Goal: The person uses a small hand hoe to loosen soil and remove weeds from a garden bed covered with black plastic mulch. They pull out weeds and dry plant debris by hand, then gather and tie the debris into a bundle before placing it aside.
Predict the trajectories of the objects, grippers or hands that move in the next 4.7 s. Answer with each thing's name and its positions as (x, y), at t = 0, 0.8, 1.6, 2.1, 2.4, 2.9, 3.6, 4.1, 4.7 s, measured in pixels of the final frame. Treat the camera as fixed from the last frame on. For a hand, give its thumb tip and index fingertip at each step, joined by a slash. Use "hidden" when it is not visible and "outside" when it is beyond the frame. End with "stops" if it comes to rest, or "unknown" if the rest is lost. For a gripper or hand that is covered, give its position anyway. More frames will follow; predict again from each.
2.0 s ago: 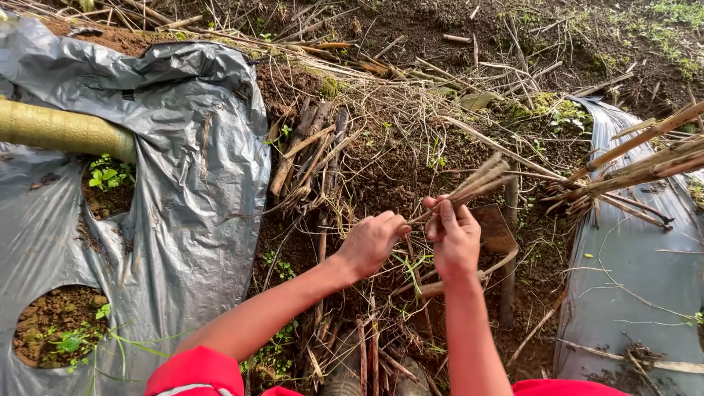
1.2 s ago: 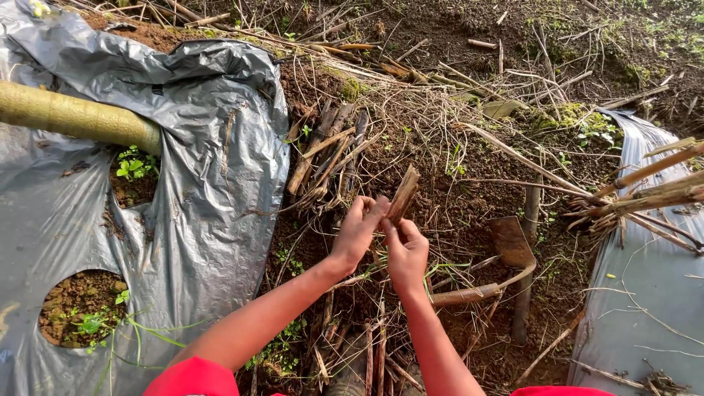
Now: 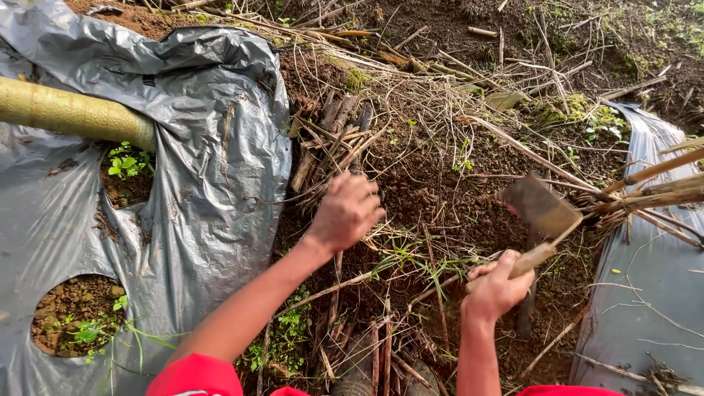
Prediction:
small hand hoe with wooden handle: (541, 229) (433, 126) (503, 147) (459, 195) (509, 150) (482, 138) (457, 140) (498, 196) (497, 196)
clump of grassy weeds: (409, 259) (409, 259) (427, 265) (415, 262) (429, 267) (426, 331) stops
left hand: (385, 213)/(378, 203) (393, 275)/(399, 249) (394, 266)/(393, 265) (387, 266)/(389, 248) (389, 274)/(388, 258) (385, 271)/(400, 246) (403, 143)/(386, 125) (396, 131)/(379, 129) (287, 124)/(271, 130)
right hand: (515, 252)/(517, 249) (444, 143)/(442, 149) (488, 179)/(484, 185) (450, 240)/(452, 248) (490, 185)/(480, 187) (466, 161)/(467, 165) (440, 173)/(442, 178) (475, 235)/(471, 240) (466, 233)/(464, 237)

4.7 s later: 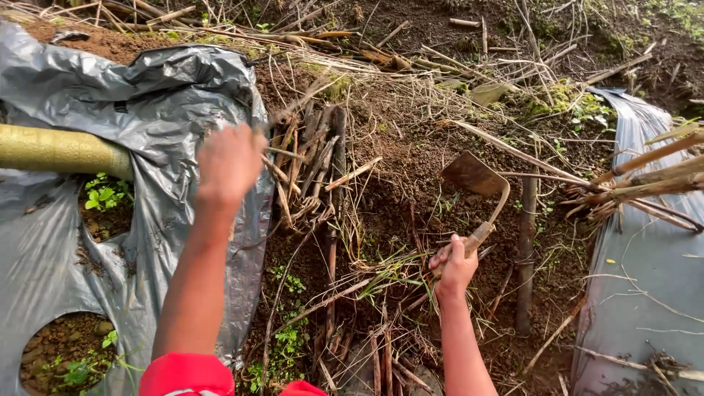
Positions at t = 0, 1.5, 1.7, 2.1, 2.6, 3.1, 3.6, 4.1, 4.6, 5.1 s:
small hand hoe with wooden handle: (484, 198) (422, 217) (434, 226) (434, 237) (434, 242) (433, 241) (510, 237) (534, 255) (504, 237) (479, 255)
long brown branch: (331, 275) (324, 333) (324, 338) (326, 339) (284, 378) (144, 371) (173, 306) stops
thin pale dry stalk: (328, 300) (328, 300) (328, 300) (328, 300) (340, 348) (159, 375) (147, 348) stops
clump of grassy weeds: (394, 271) (394, 271) (394, 271) (394, 271) (394, 271) (394, 271) (394, 271) (417, 284) (401, 277) (425, 282)
left hand: (263, 144)/(247, 150) (338, 290)/(335, 291) (340, 262)/(323, 282) (338, 277)/(320, 276) (268, 306)/(226, 287) (66, 300)/(2, 304) (415, 304)/(400, 255) (420, 262)/(429, 260) (392, 226)/(399, 223) (428, 256)/(423, 233)
right hand: (456, 236)/(455, 240) (402, 254)/(401, 267) (414, 264)/(414, 276) (418, 277)/(419, 288) (414, 278)/(414, 296) (411, 281)/(415, 298) (469, 266)/(464, 284) (489, 269)/(482, 284) (475, 253)/(469, 260) (453, 290)/(450, 300)

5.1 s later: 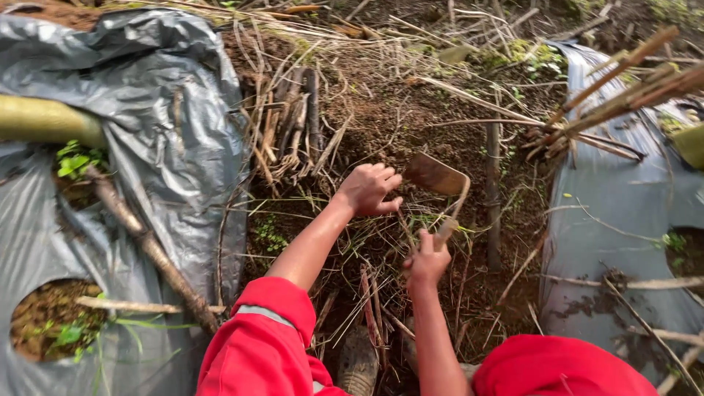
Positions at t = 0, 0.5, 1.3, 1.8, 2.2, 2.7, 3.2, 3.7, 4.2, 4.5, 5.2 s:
small hand hoe with wooden handle: (445, 196) (430, 216) (422, 238) (540, 227) (443, 238) (411, 259) (490, 221) (462, 222) (478, 231) stops
clump of grassy weeds: (396, 220) (388, 232) (396, 246) (397, 246) (390, 253) (378, 256) (385, 230) (379, 227) (389, 192) (317, 101) (310, 121)
left hand: (400, 203)/(394, 183) (382, 231)/(366, 228) (369, 231)/(361, 240) (367, 237)/(360, 244) (365, 232)/(357, 243) (353, 232)/(345, 239) (360, 210)/(351, 207) (357, 223)/(362, 192) (359, 155)/(389, 159) (323, 105)/(271, 67) (366, 207)/(376, 188)
right hand: (424, 231)/(421, 240) (402, 249)/(403, 258) (390, 272)/(387, 277) (473, 241)/(467, 251) (407, 261)/(405, 270) (378, 283)/(373, 291) (443, 242)/(442, 254) (426, 245)/(426, 253) (443, 247)/(441, 256) stops

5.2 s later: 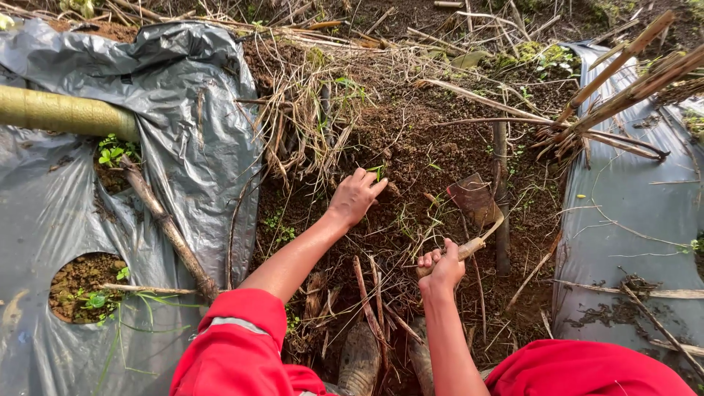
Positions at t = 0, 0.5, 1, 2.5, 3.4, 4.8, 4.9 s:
small hand hoe with wooden handle: (477, 218) (477, 219) (476, 218) (441, 211) (441, 211) (432, 205) (433, 205)
thick grey wooden stick: (502, 198) (502, 198) (502, 198) (501, 187) (373, 124) (337, 109) (337, 109)
left hand: (373, 200)/(382, 182) (347, 161)/(306, 168) (367, 160)/(357, 174) (370, 181)/(371, 177) (294, 113)/(299, 115) (468, 135)/(465, 117) (483, 133)/(477, 111)
right hand: (448, 240)/(448, 249) (447, 240)/(447, 248) (444, 240)/(445, 247) (491, 218)/(511, 209) (357, 148)/(367, 140) (400, 224)/(395, 232) (402, 225)/(396, 232)

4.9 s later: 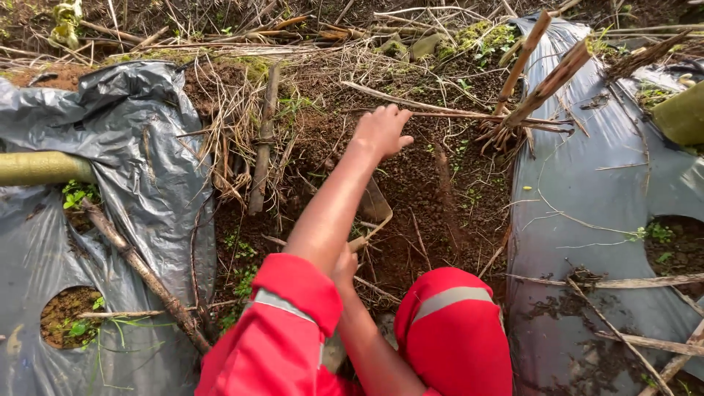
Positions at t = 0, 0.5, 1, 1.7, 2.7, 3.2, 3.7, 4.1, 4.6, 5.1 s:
small hand hoe with wooden handle: (374, 216) (439, 194) (480, 190) (485, 160) (416, 160) (460, 206) (458, 207) (440, 210) (440, 210) (457, 211)
long thin dry stalks: (420, 108) (418, 107) (414, 132) (381, 137) (372, 143) (395, 96) (419, 24) (445, 60) (432, 92) (425, 145)
left hand: (415, 139)/(410, 116) (411, 120)/(419, 91) (394, 136)/(390, 140) (348, 146)/(342, 148) (353, 141)/(343, 142) (379, 130)/(355, 125) (426, 69)/(425, 59) (431, 99)/(404, 107) (439, 121)/(433, 115) (418, 158)/(422, 143)
right hand: (345, 237)/(344, 243) (418, 218)/(409, 227) (445, 214)/(441, 222) (423, 185)/(418, 188) (391, 191)/(391, 192) (430, 227)/(423, 237) (426, 227)/(417, 241) (480, 208)/(532, 227) (385, 177)/(407, 144) (425, 220)/(448, 239)

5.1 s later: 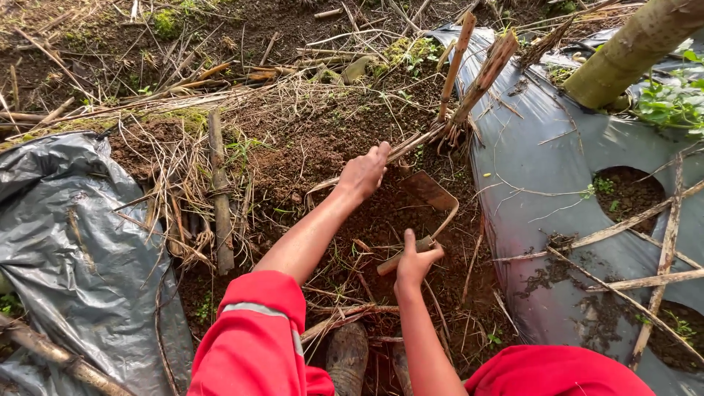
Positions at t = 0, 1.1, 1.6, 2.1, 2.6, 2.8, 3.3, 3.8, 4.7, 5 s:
small hand hoe with wooden handle: (433, 213) (434, 210) (443, 209) (459, 207) (525, 192) (476, 159) (472, 129) (516, 138) (485, 146) (456, 132)
long thin dry stalks: (387, 157) (192, 206) stops
thick hollow stalk stub: (483, 81) (483, 81) (495, 66) (387, 138) (393, 134) (393, 133) (396, 138) (385, 143) (385, 142) (384, 153)
orange-tan stalk stub: (455, 64) (455, 64) (455, 64) (369, 117) (372, 112) (371, 115) (375, 116) (382, 113) (382, 113) (383, 67)
thick grey-brown stalk stub: (477, 75) (477, 75) (500, 54) (424, 112) (433, 108) (433, 108) (433, 108) (503, 56) (450, 67) (450, 67)
left hand: (382, 172)/(382, 157) (439, 143)/(434, 97) (526, 71)/(496, 92) (393, 111)/(401, 138) (401, 107)/(412, 140) (406, 106)/(419, 136) (401, 109)/(411, 147) (396, 122)/(388, 155) (399, 123)/(385, 156) (401, 136)/(386, 167)
right hand: (404, 231)/(430, 243) (425, 228)/(407, 237) (414, 229)/(410, 249) (431, 230)/(427, 245) (476, 200)/(461, 219) (467, 196)/(460, 204) (467, 175)/(464, 190) (479, 170)/(478, 196) (471, 191)/(467, 207) (459, 176)/(456, 187)

